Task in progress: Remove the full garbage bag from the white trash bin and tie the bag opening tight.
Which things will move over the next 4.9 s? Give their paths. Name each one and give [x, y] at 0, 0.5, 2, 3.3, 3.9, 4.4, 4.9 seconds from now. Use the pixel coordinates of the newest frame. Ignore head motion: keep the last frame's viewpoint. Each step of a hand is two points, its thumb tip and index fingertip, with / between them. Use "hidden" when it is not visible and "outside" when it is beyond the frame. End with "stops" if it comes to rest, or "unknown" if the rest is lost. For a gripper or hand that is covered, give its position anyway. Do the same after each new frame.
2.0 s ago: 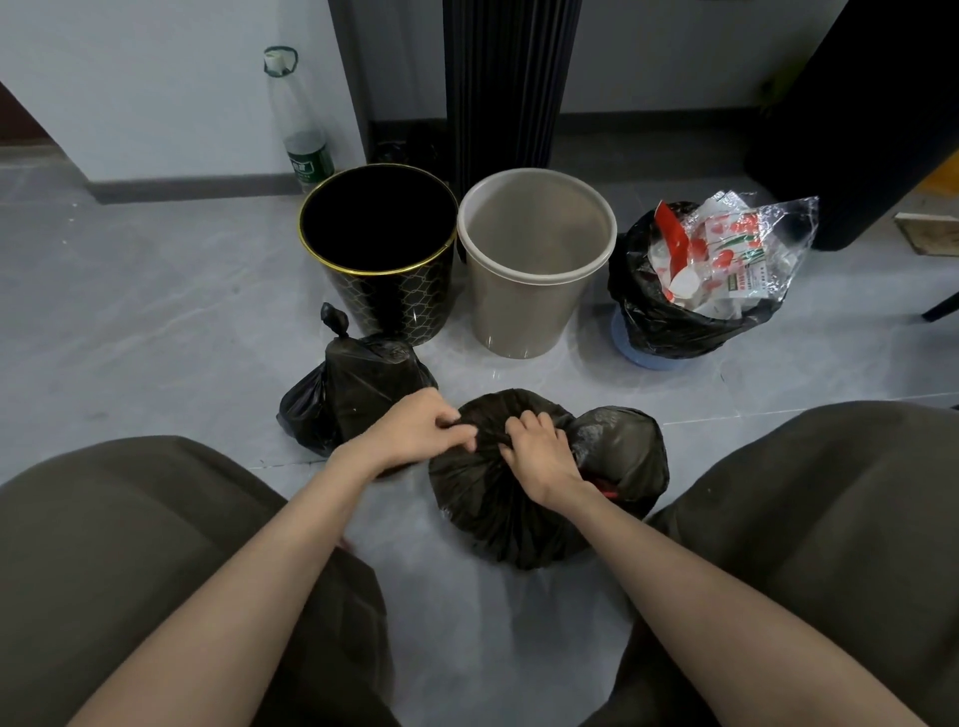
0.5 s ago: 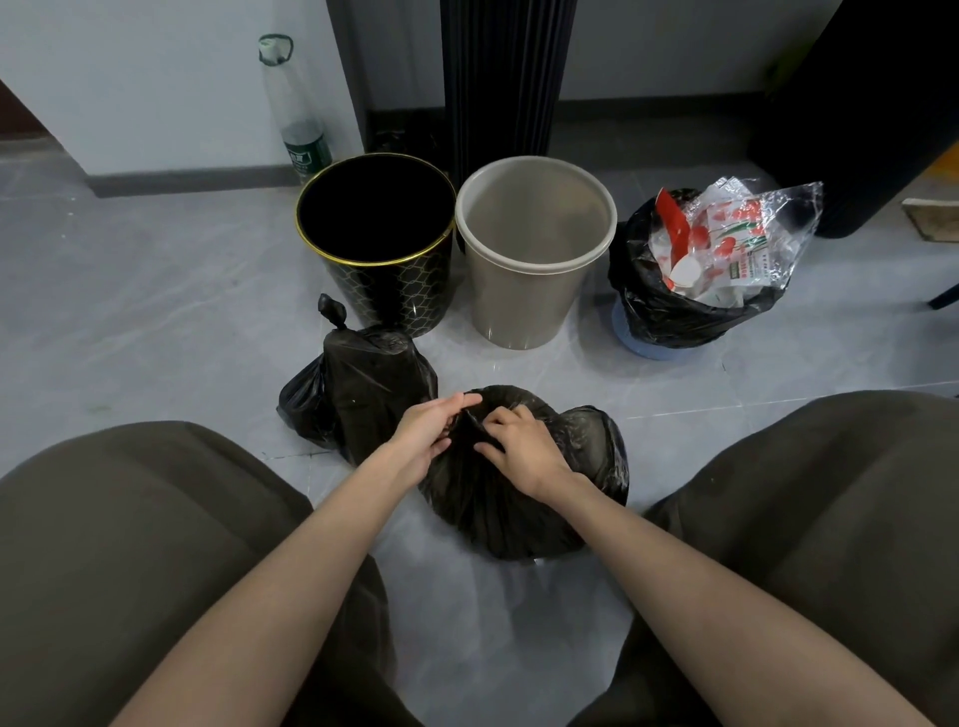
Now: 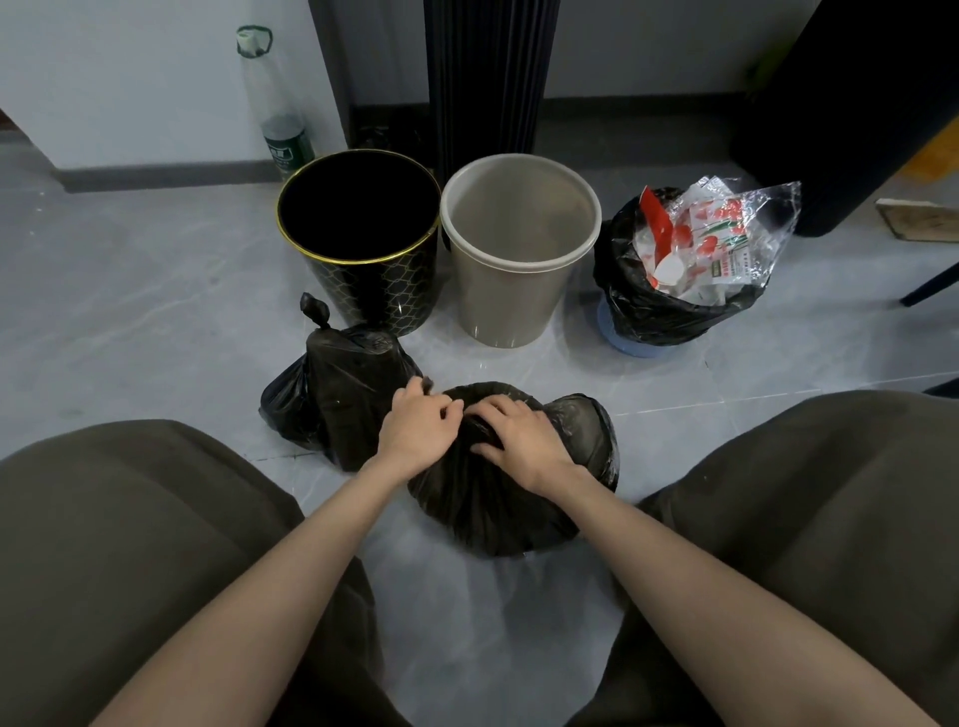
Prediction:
round full black garbage bag: [509, 472] [519, 469] [486, 484] [538, 456] [522, 453] [511, 470] [507, 463]
left hand: [458, 398]/[455, 421] [485, 395]/[498, 412] [492, 443]/[491, 429] [533, 418]/[518, 409] [534, 426]/[499, 400] [574, 454]/[525, 403] [545, 421]/[518, 421]
right hand: [472, 445]/[465, 404] [576, 436]/[599, 426] [559, 419]/[564, 416] [626, 353]/[615, 364] [574, 384]/[582, 395] [554, 391]/[536, 401] [570, 372]/[565, 382]

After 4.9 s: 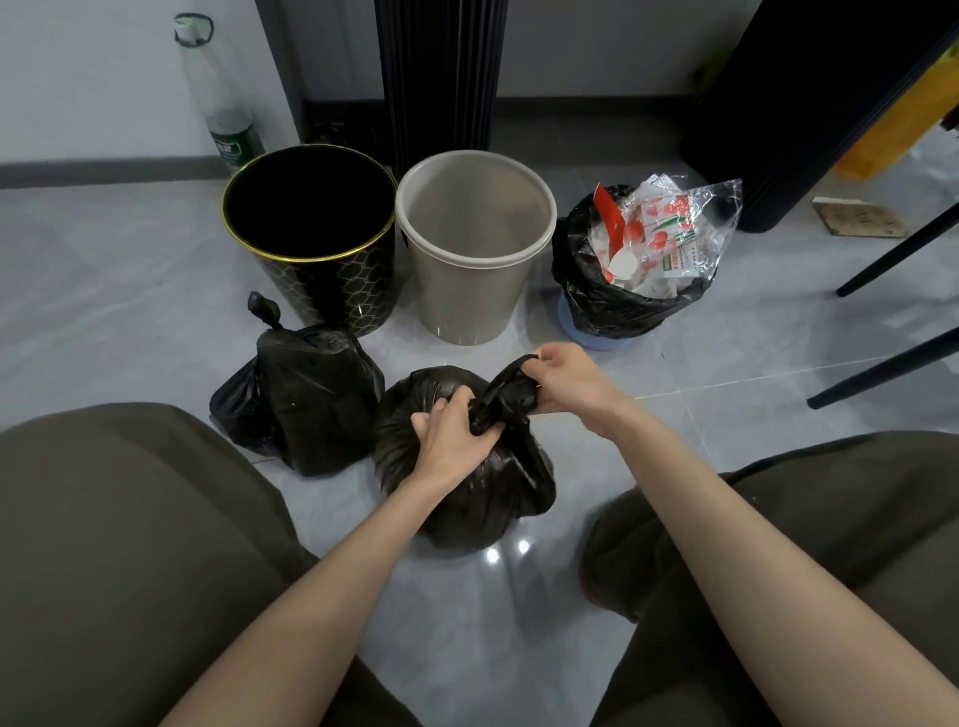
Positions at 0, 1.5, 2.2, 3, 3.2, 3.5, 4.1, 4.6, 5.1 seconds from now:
round full black garbage bag: [468, 459] [455, 475] [460, 467] [451, 468] [446, 477] [457, 482] [471, 485] [462, 481] [452, 474]
left hand: [504, 416]/[478, 416] [489, 434]/[465, 422] [487, 425]/[463, 412] [471, 422]/[459, 392] [472, 428]/[488, 409] [501, 457]/[493, 410] [503, 438]/[495, 458] [523, 419]/[486, 439] [475, 411]/[463, 410]
right hand: [527, 365]/[522, 376] [501, 414]/[505, 425] [498, 408]/[501, 413] [482, 417]/[492, 405] [494, 424]/[502, 423] [492, 408]/[509, 430] [484, 404]/[505, 422] [471, 402]/[484, 418] [469, 388]/[490, 403]

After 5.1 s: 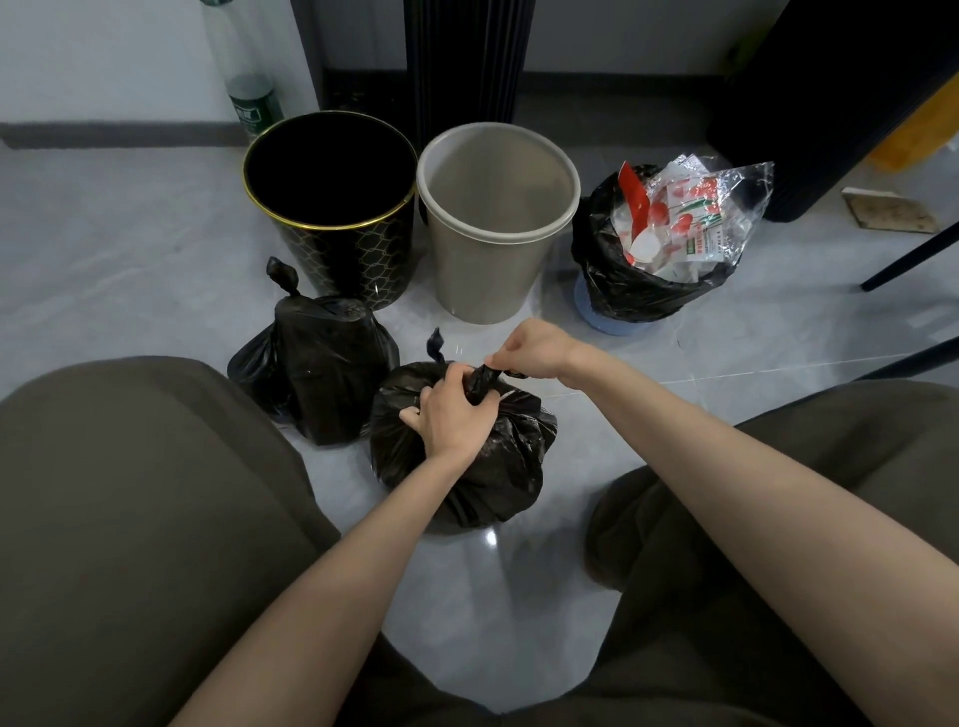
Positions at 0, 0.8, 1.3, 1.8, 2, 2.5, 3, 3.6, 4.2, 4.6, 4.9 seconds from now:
round full black garbage bag: [466, 447] [442, 461] [443, 461] [444, 459] [444, 461] [443, 461] [462, 464] [465, 473] [461, 471] [467, 467] [468, 467]
left hand: [491, 385]/[479, 385] [466, 408]/[470, 425] [477, 411]/[479, 420] [472, 405]/[480, 421] [474, 406]/[488, 430] [474, 407]/[485, 416] [433, 393]/[435, 362] [477, 369]/[478, 378] [467, 356]/[463, 369] [460, 411]/[452, 397] [467, 391]/[464, 385]
right hand: [487, 362]/[508, 377] [484, 417]/[499, 434] [494, 394]/[494, 415] [486, 395]/[488, 423] [498, 372]/[497, 389] [494, 387]/[489, 374] [497, 381]/[500, 372] [467, 393]/[465, 396] [438, 423]/[445, 436] [464, 386]/[459, 403] [471, 386]/[459, 398]

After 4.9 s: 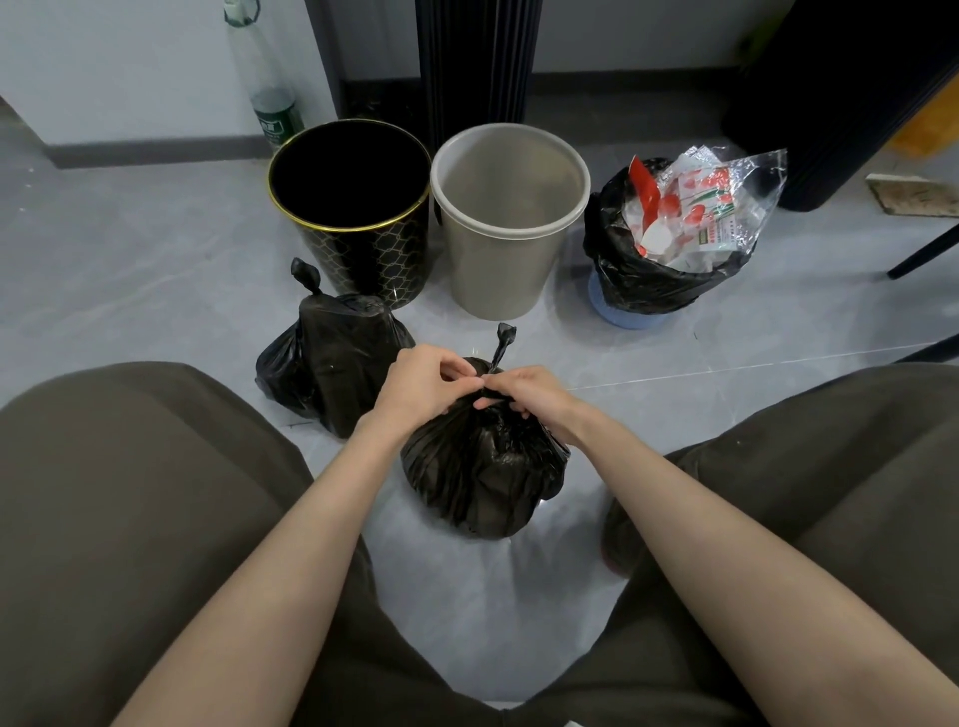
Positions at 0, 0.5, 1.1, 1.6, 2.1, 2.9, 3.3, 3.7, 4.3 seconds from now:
round full black garbage bag: [482, 453] [485, 451] [477, 450] [482, 455] [492, 472] [511, 443] [510, 443] [514, 448] [498, 447]
left hand: [481, 380]/[478, 374] [470, 376]/[477, 378] [478, 418]/[479, 413] [466, 407]/[499, 404] [471, 425]/[464, 443] [467, 392]/[460, 394] [463, 386]/[472, 390] [476, 380]/[482, 387] [482, 371]/[483, 375]
right hand: [484, 375]/[473, 387] [490, 377]/[481, 384] [481, 400]/[475, 387] [508, 426]/[510, 407] [529, 409]/[511, 396] [527, 391]/[534, 383] [540, 383]/[545, 382] [527, 387]/[515, 395] [505, 382]/[496, 396]

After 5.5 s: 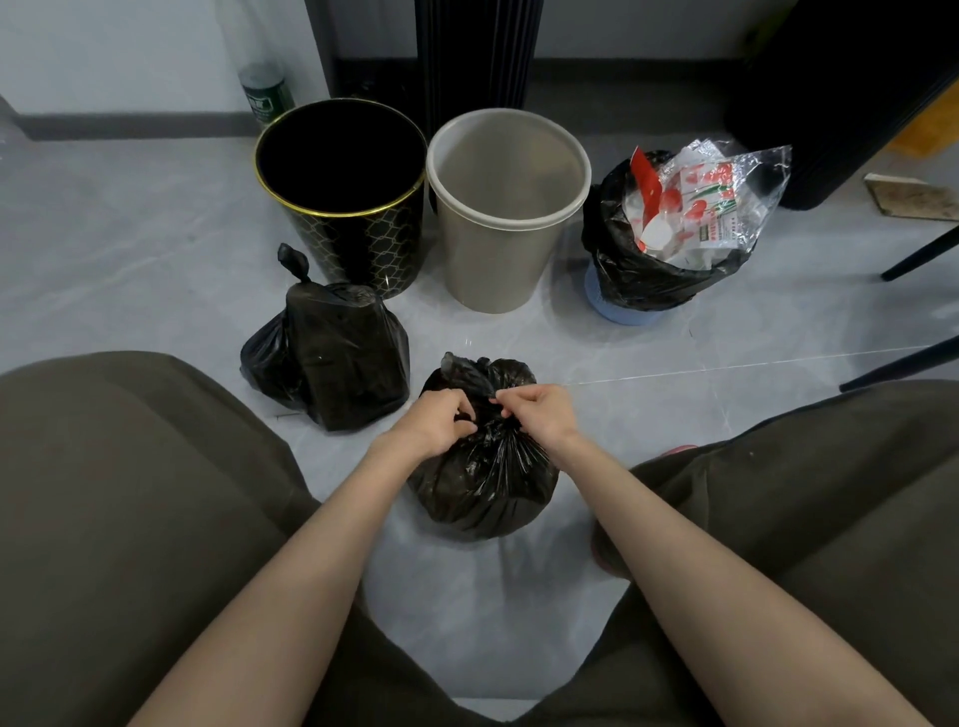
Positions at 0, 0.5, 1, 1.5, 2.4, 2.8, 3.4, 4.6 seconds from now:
round full black garbage bag: [484, 450] [478, 457] [480, 447] [484, 442] [495, 457] [502, 418] [488, 430] [489, 430]
left hand: [475, 423]/[472, 415] [482, 386]/[483, 385] [487, 414]/[482, 423] [432, 394]/[477, 363] [476, 415]/[483, 396] [492, 418]/[485, 415] [495, 384]/[498, 381] [486, 380]/[487, 390]
right hand: [499, 391]/[492, 408] [477, 421]/[500, 444] [492, 402]/[491, 404] [503, 422]/[504, 414] [525, 401]/[511, 385] [523, 387]/[516, 377] [503, 403]/[501, 398] [514, 386]/[513, 386]

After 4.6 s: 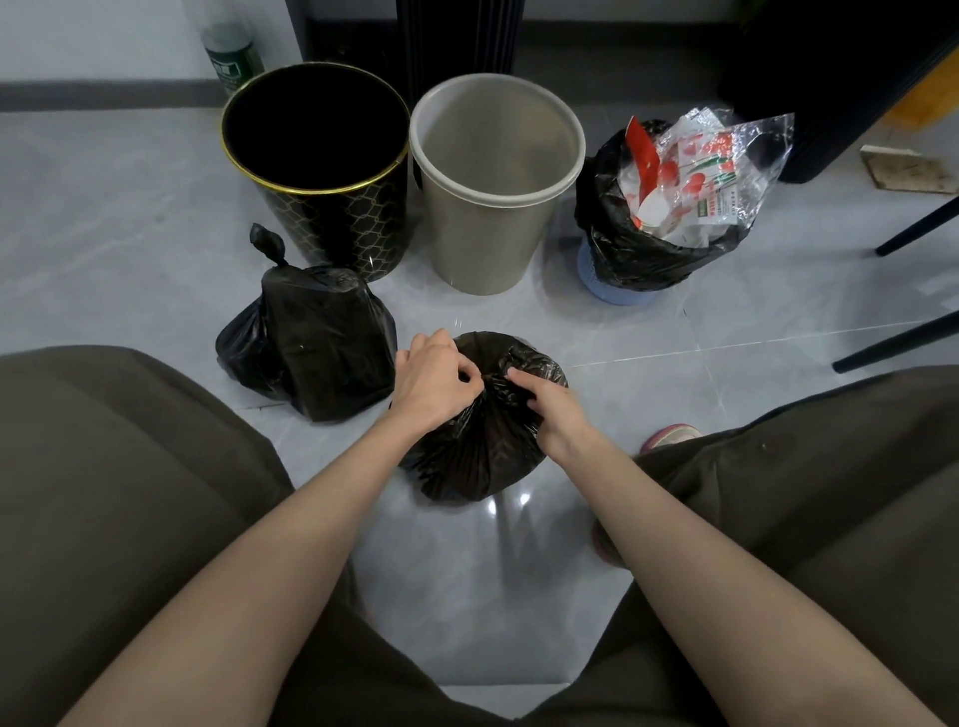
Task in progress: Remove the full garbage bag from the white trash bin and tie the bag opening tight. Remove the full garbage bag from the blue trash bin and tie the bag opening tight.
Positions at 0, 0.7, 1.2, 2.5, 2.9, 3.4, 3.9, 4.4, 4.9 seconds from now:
round full black garbage bag: [482, 420] [481, 422] [505, 412] [508, 415] [477, 360] [435, 315] stops
left hand: [478, 367]/[479, 378] [484, 382]/[479, 385] [379, 358]/[396, 363] [476, 407]/[433, 389] [447, 367]/[420, 349] [411, 333]/[366, 302] [426, 293]/[403, 260] [531, 221]/[525, 186] [561, 242]/[563, 217]
right hand: [508, 373]/[507, 373] [499, 381]/[530, 403] [556, 385]/[558, 403] [533, 399]/[572, 395] [494, 371]/[525, 359] [438, 340]/[466, 319] [511, 315]/[503, 296] [639, 263]/[654, 226] [644, 281]/[641, 270]

